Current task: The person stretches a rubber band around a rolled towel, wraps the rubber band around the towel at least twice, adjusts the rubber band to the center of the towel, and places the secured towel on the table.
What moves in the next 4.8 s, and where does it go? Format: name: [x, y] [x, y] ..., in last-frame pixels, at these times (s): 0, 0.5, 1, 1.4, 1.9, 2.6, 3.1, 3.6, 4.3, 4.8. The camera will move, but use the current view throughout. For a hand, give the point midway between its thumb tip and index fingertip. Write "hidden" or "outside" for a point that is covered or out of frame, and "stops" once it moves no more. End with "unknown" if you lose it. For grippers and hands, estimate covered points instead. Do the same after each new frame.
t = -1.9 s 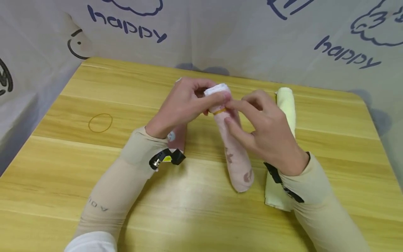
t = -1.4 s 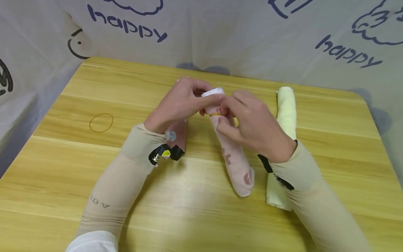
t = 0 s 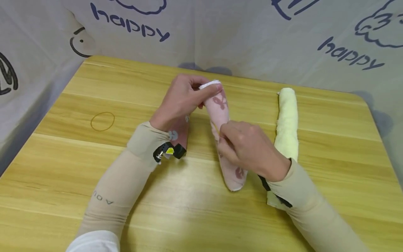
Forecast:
light pink patterned rolled towel: [223, 134] [220, 134] [220, 134] [219, 134] [218, 134] [222, 136] [228, 144] stops
orange rubber band: [217, 129] [216, 136] [217, 141] [216, 143] [216, 145] [219, 147] [224, 144] stops
left hand: [217, 92] [214, 92] [213, 91] [212, 90] [211, 87] [218, 94] [225, 101] stops
right hand: [224, 140] [220, 147] [220, 152] [220, 154] [220, 160] [224, 157] [229, 148] [232, 147] [230, 146] [223, 130]

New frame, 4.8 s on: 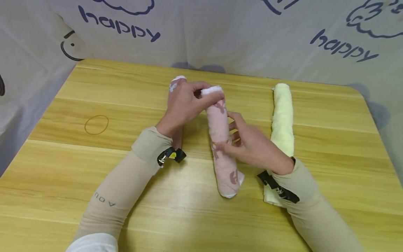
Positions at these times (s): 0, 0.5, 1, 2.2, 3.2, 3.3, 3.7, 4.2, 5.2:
light pink patterned rolled towel: [221, 141] [219, 136] [216, 118] [200, 117] [200, 125] stops
orange rubber band: [219, 143] [217, 138] [213, 119] [198, 111] hidden hidden hidden [202, 117] [202, 117]
left hand: [216, 98] [215, 87] [211, 87] [204, 89] [203, 104] [203, 104] [202, 104] [198, 98] [157, 103]
right hand: [217, 129] [216, 124] [215, 107] [200, 103] [201, 114] [202, 113] [201, 112] [222, 101] [272, 98]

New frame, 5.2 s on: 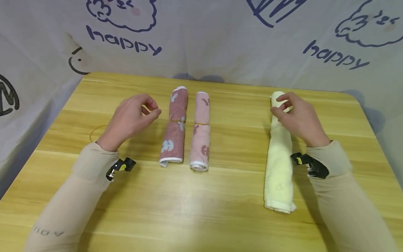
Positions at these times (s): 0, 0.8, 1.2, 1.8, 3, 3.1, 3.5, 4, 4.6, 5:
pale yellow rolled towel: [280, 150] [280, 150] [280, 150] [266, 145] [271, 143] [273, 143] [274, 141] [273, 134] [270, 122] [268, 104]
left hand: [159, 111] [139, 117] [126, 120] [113, 128] [115, 133] [115, 133] [115, 134] [115, 134] [115, 125] [117, 121]
right hand: [268, 105] [279, 110] [281, 115] [275, 125] [269, 120] [269, 119] [267, 114] [266, 113] [264, 106] [262, 102]

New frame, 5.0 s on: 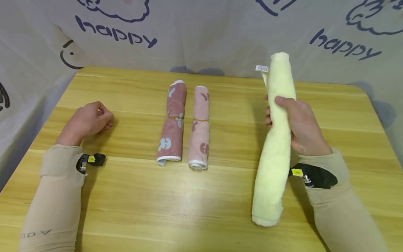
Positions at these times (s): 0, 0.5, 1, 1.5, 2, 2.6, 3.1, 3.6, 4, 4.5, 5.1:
pale yellow rolled towel: [277, 140] [278, 141] [279, 141] [278, 142] [280, 143] [276, 145] [265, 149] [253, 153] [247, 154] [244, 157] [245, 161]
orange rubber band: hidden hidden hidden hidden [124, 110] [139, 112] [155, 110] [178, 103] [188, 99] [201, 91] [213, 86]
left hand: [112, 118] [116, 118] [116, 116] [119, 122] [131, 107] [147, 105] [162, 106] [183, 108] [193, 104] [206, 93] [219, 95]
right hand: [265, 98] [266, 99] [266, 100] [265, 100] [268, 99] [265, 99] [253, 106] [239, 110] [231, 111] [224, 114] [219, 118]

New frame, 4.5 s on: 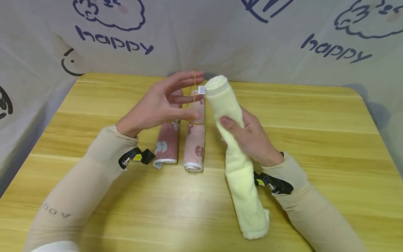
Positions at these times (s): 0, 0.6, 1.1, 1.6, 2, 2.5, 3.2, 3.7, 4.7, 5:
pale yellow rolled towel: [237, 158] [238, 163] [240, 164] [242, 165] [244, 166] [246, 169] [253, 164] [258, 157] [253, 155] [249, 158]
orange rubber band: [195, 94] [205, 90] [219, 110] [221, 114] [227, 121] [232, 129] [238, 124] [239, 114] [244, 118] [249, 111]
left hand: [199, 97] [211, 98] [222, 113] [224, 123] [232, 131] [236, 132] [221, 129] [216, 126] [235, 148] [239, 140]
right hand: [218, 117] [213, 121] [210, 123] [213, 127] [216, 130] [221, 138] [228, 128] [244, 115] [242, 109] [237, 111]

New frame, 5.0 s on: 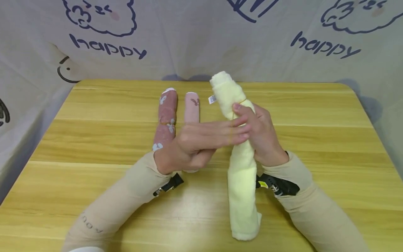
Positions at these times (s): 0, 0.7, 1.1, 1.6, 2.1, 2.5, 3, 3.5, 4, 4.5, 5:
pale yellow rolled towel: [242, 155] [236, 151] [235, 149] [232, 151] [232, 152] [231, 157] [232, 159] [233, 161] [236, 162] [238, 164] [239, 164]
orange rubber band: [238, 109] [228, 104] [220, 108] [207, 115] [203, 114] [195, 114] [191, 105] [203, 107] [206, 111] [208, 118] [207, 121]
left hand: [229, 137] [226, 102] [215, 95] [203, 97] [204, 102] [201, 101] [201, 100] [214, 105] [215, 104] [215, 120] [209, 116]
right hand: [228, 110] [240, 106] [232, 107] [225, 114] [226, 118] [224, 126] [220, 127] [218, 126] [217, 127] stops

